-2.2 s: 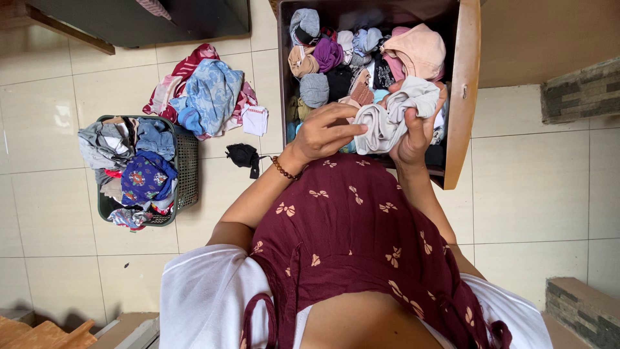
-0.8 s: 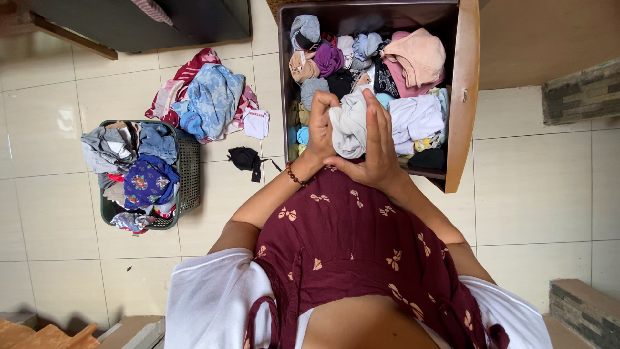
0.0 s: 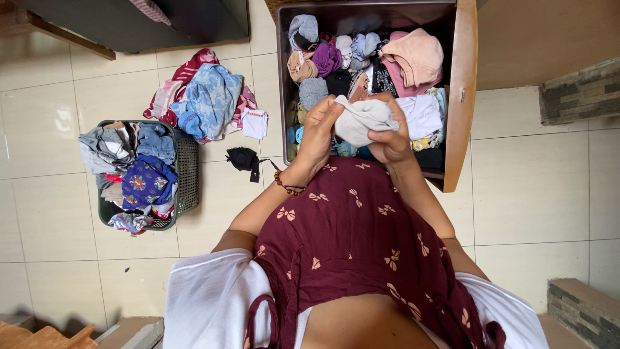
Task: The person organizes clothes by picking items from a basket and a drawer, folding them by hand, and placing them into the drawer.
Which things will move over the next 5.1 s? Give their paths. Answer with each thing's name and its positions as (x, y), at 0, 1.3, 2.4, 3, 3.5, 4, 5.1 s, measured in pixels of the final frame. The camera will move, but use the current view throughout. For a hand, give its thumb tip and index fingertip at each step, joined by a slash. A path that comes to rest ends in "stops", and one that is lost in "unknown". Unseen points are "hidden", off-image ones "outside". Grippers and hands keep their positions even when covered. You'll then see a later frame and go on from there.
light grey underwear: (363, 120) (359, 130) (364, 119) (357, 115) (352, 124) (361, 52) (355, 57)
folded white cloth: (420, 114) (420, 114) (420, 114) (420, 114) (420, 114) (420, 114) (407, 122)
left hand: (342, 102)/(342, 116) (353, 116)/(359, 117) (354, 95)/(362, 91) (360, 113)/(356, 102) (361, 112)/(352, 109) (328, 91)/(327, 89) (345, 126)/(346, 120)
right hand: (372, 134)/(370, 102) (377, 104)/(361, 111) (388, 116)/(368, 101) (376, 103)/(374, 110) (359, 102)/(352, 111) (382, 63)/(377, 55) (411, 143)/(408, 124)

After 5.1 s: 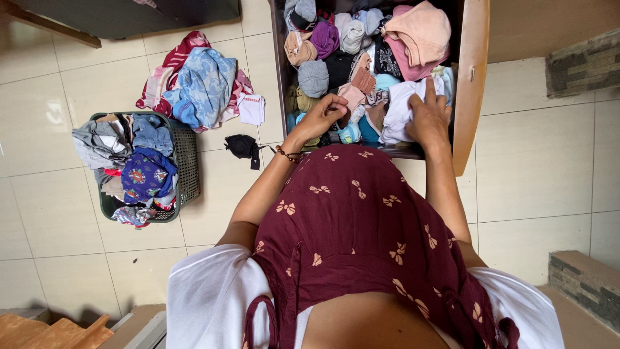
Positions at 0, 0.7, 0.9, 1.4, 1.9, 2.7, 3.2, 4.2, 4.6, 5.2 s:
folded white cloth: (409, 105) (391, 97) (391, 92) (368, 90) (354, 93) (327, 94) (309, 91) (338, 106) (341, 107) (331, 130)
white garment: (394, 126) (379, 126) (370, 121) (412, 85) (397, 99) (377, 102) (375, 100) (433, 79) (419, 88) (382, 86)
left hand: (344, 111)/(345, 104) (380, 98)/(384, 89) (381, 92)/(380, 88) (348, 76)/(357, 64) (326, 75)/(348, 69) (317, 100)/(326, 94) (296, 94)/(305, 85) (326, 106)/(327, 95) (354, 110)/(352, 77) (351, 93)/(343, 88)
right hand: (413, 127)/(409, 106) (400, 130)/(403, 123) (405, 111)/(413, 114) (375, 110)/(388, 86) (413, 102)/(363, 96) (386, 92)/(387, 77) (398, 87)/(403, 87) (490, 66)/(485, 65) (467, 76)/(458, 73) (442, 72)/(444, 69)

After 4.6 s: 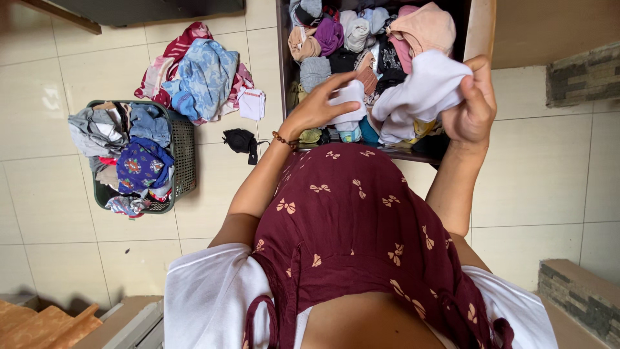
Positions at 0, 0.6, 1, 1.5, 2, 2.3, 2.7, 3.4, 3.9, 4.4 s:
folded white cloth: (347, 102) (338, 123) (338, 123) (338, 123) (338, 123) (338, 123) (338, 123) (338, 123) (346, 117) (346, 119)
white garment: (424, 87) (386, 84) (372, 88) (377, 74) (371, 57) (368, 104) (356, 86) (357, 62) (346, 94) (345, 95)
left hand: (356, 107)/(355, 74) (355, 90)/(347, 85) (357, 73)/(361, 67) (354, 66)/(358, 55) (349, 51)/(350, 43) (336, 81)/(347, 82) (309, 81)/(347, 86) (338, 85)/(349, 47) (337, 120)/(323, 90) (336, 108)/(319, 103)
right hand: (472, 77)/(463, 74) (447, 73)/(449, 69) (403, 98)/(417, 86) (373, 108)/(409, 66) (357, 104)/(356, 100) (377, 93)/(371, 88) (356, 117)/(352, 111) (361, 81)/(361, 66) (352, 112)/(358, 109) (353, 107)/(361, 92)

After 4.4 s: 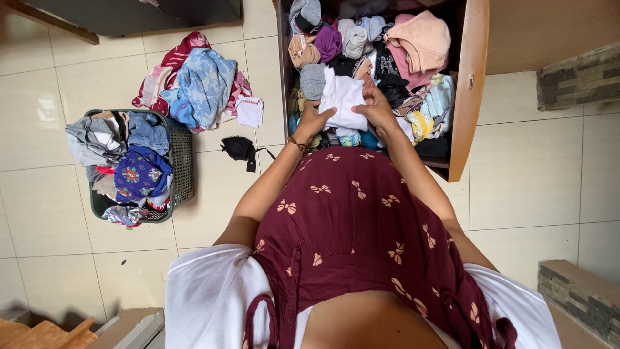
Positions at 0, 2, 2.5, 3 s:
right hand: (351, 109)/(359, 93) (400, 92)/(399, 86) (476, 87)/(478, 82) (405, 138)/(403, 122)

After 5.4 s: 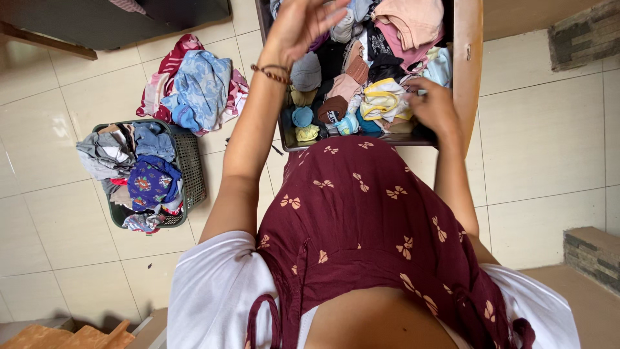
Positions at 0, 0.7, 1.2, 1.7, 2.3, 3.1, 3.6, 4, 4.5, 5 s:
yellow-trimmed white underwear: (384, 101) (389, 113) (376, 93) (387, 90) (390, 67) (370, 87) (359, 79) (361, 75) (360, 71) (369, 58)
right hand: (412, 97)/(412, 83) (413, 96)/(402, 93) (407, 84)/(401, 81) (460, 79)/(458, 72) (448, 83)/(449, 83) (418, 52)/(426, 48) (370, 66)/(379, 47) (384, 48)/(387, 39) (375, 58)/(382, 49) (369, 81)/(382, 57)

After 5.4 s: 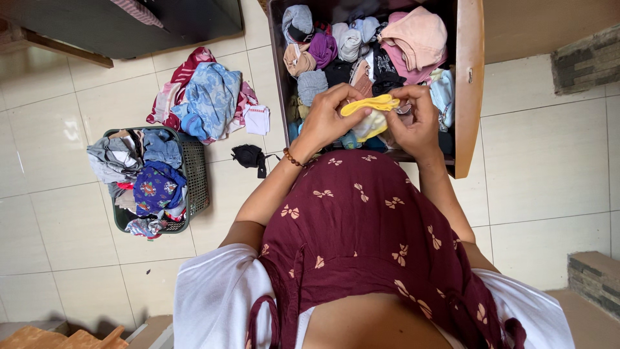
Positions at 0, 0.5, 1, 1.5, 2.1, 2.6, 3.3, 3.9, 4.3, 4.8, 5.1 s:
yellow-trimmed white underwear: (370, 112) (361, 103) (360, 101) (398, 108) (390, 98) (370, 111) (374, 100) (373, 95) (361, 81) hidden hidden
left hand: (370, 112)/(363, 96) (372, 124)/(360, 94) (354, 96)/(349, 77) (376, 121)/(375, 100) (375, 127)/(378, 119) (360, 112)/(358, 107) (357, 89)/(351, 82) (360, 83)/(358, 79) (364, 85)/(351, 72) (334, 151)/(321, 142) (343, 134)/(340, 121)
right hand: (387, 111)/(396, 96) (376, 125)/(376, 108) (355, 131)/(352, 120) (394, 114)/(391, 102) (399, 114)/(405, 88) (373, 133)/(372, 99) (376, 114)/(384, 97) (387, 91)/(379, 82) (374, 83)/(381, 72) (420, 84)/(420, 83) (378, 136)/(378, 137)

